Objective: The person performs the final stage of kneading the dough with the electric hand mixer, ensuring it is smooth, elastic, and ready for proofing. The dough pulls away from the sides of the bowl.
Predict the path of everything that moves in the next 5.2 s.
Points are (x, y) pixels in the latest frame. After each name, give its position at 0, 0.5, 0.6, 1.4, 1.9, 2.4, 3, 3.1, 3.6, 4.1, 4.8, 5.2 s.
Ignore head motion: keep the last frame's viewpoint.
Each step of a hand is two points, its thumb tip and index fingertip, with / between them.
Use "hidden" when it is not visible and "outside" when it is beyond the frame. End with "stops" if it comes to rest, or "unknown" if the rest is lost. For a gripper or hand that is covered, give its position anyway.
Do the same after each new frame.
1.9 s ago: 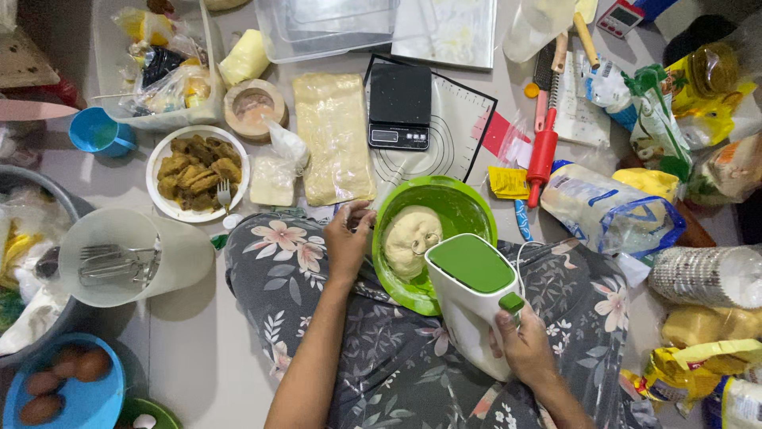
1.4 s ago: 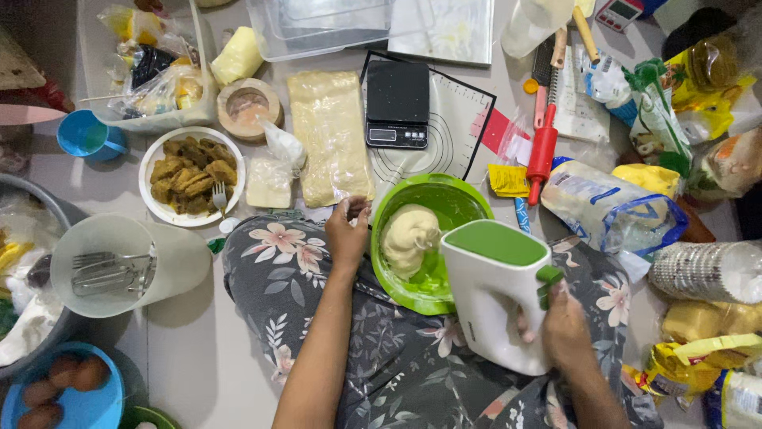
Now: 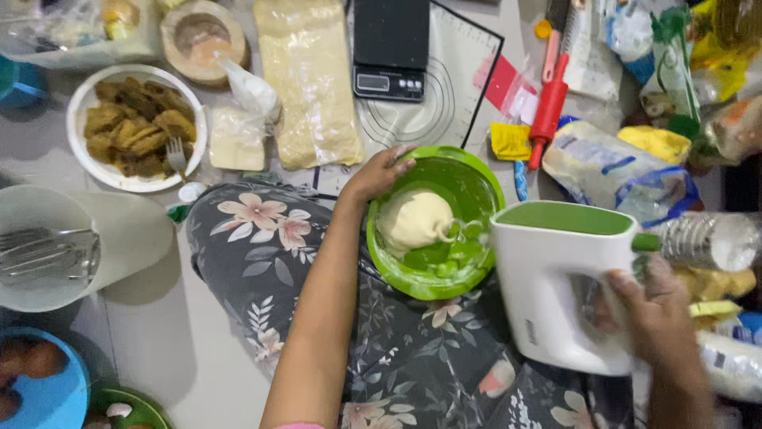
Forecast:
white and green electric hand mixer: (566, 284) (459, 259) (452, 255) (473, 262) (534, 255) (529, 284) (521, 250) (564, 271) (509, 258) (494, 251) (479, 295) (472, 236)
ball of dough: (414, 222) (403, 205) (406, 202) (406, 214) (408, 206) (415, 235) (414, 208) (419, 219) (408, 218) (410, 210) (403, 205) (400, 189)
right hand: (609, 273)/(608, 253) (473, 297)/(510, 240) (463, 292)/(506, 239) (497, 308)/(525, 240) (592, 246)/(584, 242) (572, 296)/(579, 253) (561, 244)/(577, 219) (605, 254)/(611, 235) (563, 256)/(564, 233) (520, 269)/(552, 231) (500, 348)/(476, 333) (505, 264)/(513, 213)

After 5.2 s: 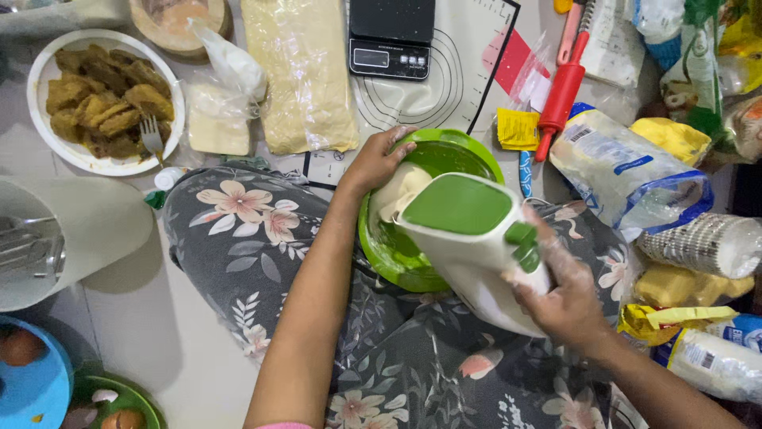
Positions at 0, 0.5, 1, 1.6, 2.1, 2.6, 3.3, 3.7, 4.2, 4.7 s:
white and green electric hand mixer: (476, 247) (604, 295) (468, 266) (612, 310) (473, 265) (571, 324) (582, 286) (513, 276) (486, 263) (497, 262)
ball of dough: (399, 192) (425, 216) (399, 203) (438, 220) (409, 195) (431, 236) (424, 201) (405, 215) (399, 196) (402, 197)
right hand: (511, 281)/(524, 224) (661, 286)/(641, 284) (503, 321)/(525, 260) (666, 318)/(667, 319) (496, 312)/(536, 272) (618, 346)/(638, 308) (635, 290)/(624, 300) (566, 277)/(563, 257) (519, 282)/(555, 237) (538, 278)/(571, 240)

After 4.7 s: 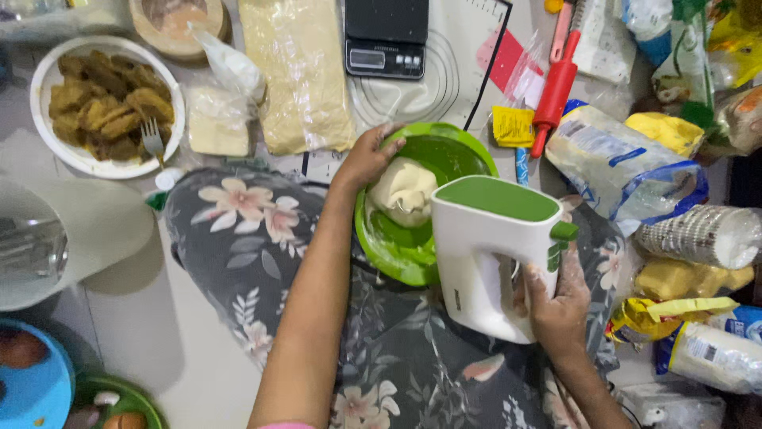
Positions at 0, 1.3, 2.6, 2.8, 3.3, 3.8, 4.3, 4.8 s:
white and green electric hand mixer: (497, 254) (574, 312) (492, 273) (485, 249) (516, 250) (538, 306) (531, 251) (495, 288)
ball of dough: (402, 191) (428, 214) (418, 197) (411, 182) (410, 189) (428, 218) (418, 194) (416, 216)
right hand: (537, 268)/(569, 230) (613, 349)/(641, 291) (514, 318)/(555, 279) (506, 281)/(553, 238) (552, 248)/(590, 209) (575, 345)/(596, 302) (574, 257)/(586, 232) (524, 322)/(561, 279)

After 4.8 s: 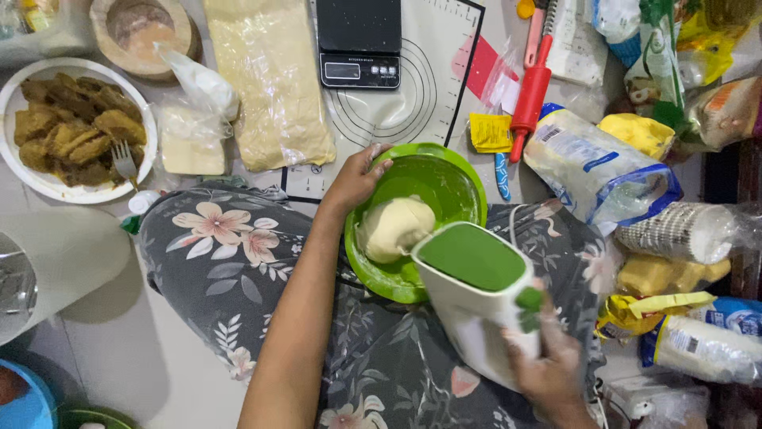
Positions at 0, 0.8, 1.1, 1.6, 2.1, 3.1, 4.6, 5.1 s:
white and green electric hand mixer: (479, 296) (511, 291) (477, 269) (470, 276) (552, 286) (457, 279) (503, 312) (475, 267)
ball of dough: (395, 229) (391, 233) (379, 217) (378, 218) (386, 214) (383, 206) (416, 233) (392, 211)
left hand: (388, 160)/(392, 143) (382, 162)/(386, 145) (379, 159)/(385, 143) (372, 155)/(377, 141) (372, 156)/(374, 134) (373, 155)/(375, 137) (379, 165)/(384, 149) (378, 164)/(384, 148)
right hand: (508, 328)/(542, 283) (561, 280)/(557, 258) (516, 276)/(546, 238) (501, 288)/(531, 238) (605, 284)/(599, 292) (483, 312)/(519, 257) (541, 360)/(566, 306) (505, 286)/(540, 240)

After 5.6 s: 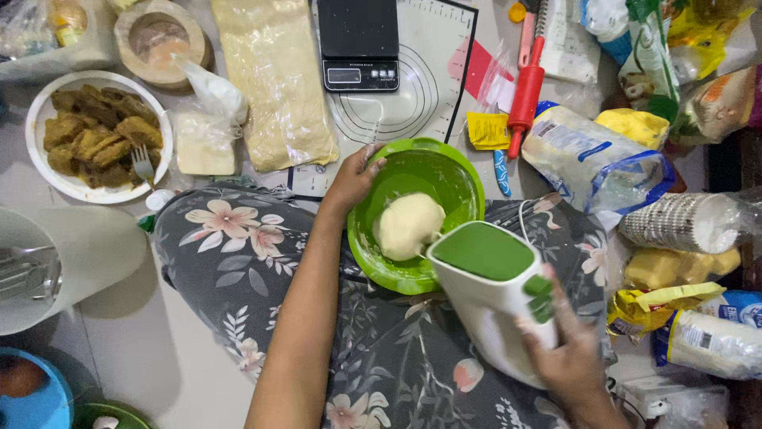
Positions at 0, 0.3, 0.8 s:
white and green electric hand mixer: (494, 296) (461, 243) (543, 300)
ball of dough: (408, 226) (392, 193) (409, 236)
right hand: (522, 324)/(552, 272) (487, 267)/(523, 224) (592, 296)/(588, 271)

